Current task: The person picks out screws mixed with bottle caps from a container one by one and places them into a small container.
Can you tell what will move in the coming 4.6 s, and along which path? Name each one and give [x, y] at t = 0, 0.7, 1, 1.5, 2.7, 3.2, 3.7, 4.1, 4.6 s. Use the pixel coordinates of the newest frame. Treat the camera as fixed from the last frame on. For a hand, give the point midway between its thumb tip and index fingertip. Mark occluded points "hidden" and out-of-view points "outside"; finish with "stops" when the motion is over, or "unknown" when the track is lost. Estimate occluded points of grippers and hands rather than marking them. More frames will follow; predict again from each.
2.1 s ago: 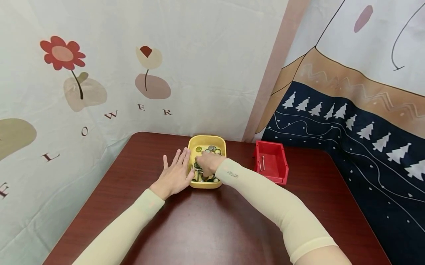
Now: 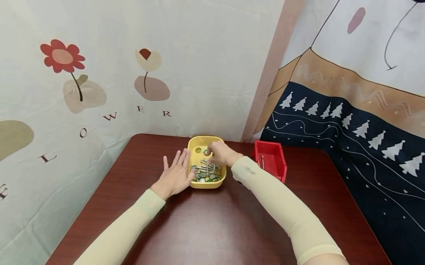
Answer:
silver screw: hidden [217, 156] [224, 158] [232, 157] [256, 158] [265, 156] [266, 156] [265, 158] [266, 162]
right hand: [200, 160] [206, 152] [211, 156] [218, 152] [243, 150] [253, 148] [256, 150] [257, 153] [256, 146]

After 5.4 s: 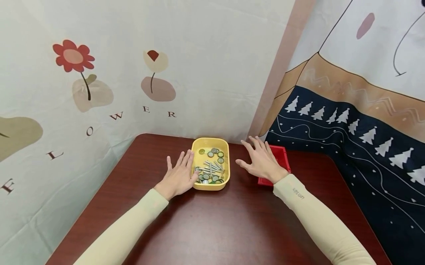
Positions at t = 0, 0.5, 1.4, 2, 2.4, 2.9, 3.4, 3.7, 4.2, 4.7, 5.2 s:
right hand: [234, 151] [222, 155] [206, 163] [204, 171] [204, 172] [204, 167] [202, 166] [207, 173] [210, 171] [215, 162] [220, 158]

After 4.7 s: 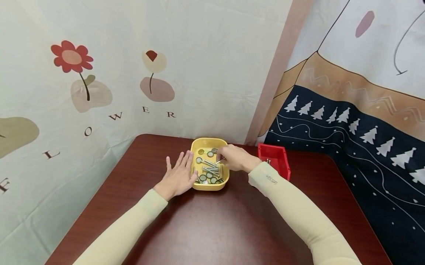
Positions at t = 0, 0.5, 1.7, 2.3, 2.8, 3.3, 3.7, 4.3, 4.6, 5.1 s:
silver screw: [220, 160] [227, 158] [250, 156] [264, 155] [269, 157] [267, 160] [265, 164] stops
right hand: [213, 163] [219, 159] [240, 154] [255, 151] [262, 155] [260, 159] [259, 159] [256, 148] [238, 149] [206, 163]

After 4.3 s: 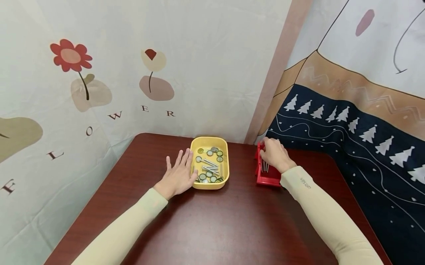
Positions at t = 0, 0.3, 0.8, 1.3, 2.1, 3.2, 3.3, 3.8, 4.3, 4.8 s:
silver screw: hidden hidden hidden hidden hidden [218, 155] [219, 156] [226, 158] [233, 159] [242, 159]
right hand: [255, 147] [237, 148] [205, 161] [200, 169] [204, 159] [206, 149] [206, 150] [213, 153] [221, 156] [230, 156]

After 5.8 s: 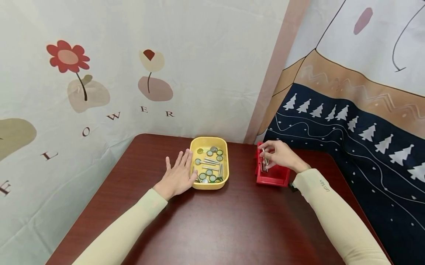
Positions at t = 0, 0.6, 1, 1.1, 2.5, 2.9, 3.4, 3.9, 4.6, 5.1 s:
silver screw: [265, 157] [270, 157] [270, 161] [269, 163] hidden hidden [271, 164] stops
right hand: [255, 153] [262, 154] [265, 160] [265, 159] [236, 151] [225, 153] [210, 156] [201, 159] [200, 166] [202, 163]

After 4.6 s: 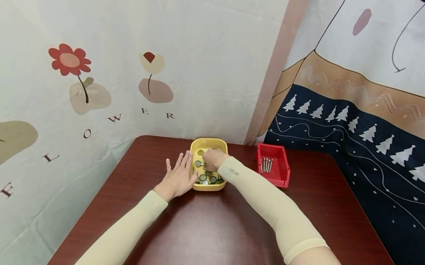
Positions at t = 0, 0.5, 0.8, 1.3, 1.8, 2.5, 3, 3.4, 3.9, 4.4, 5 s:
silver screw: hidden hidden hidden hidden [210, 155] [216, 157] [220, 157] [225, 159] [233, 160] [244, 160] [255, 160]
right hand: [201, 167] [203, 164] [201, 166] [200, 164] [201, 159] [205, 159] [208, 156] [212, 157] [221, 157] [232, 156] [245, 155]

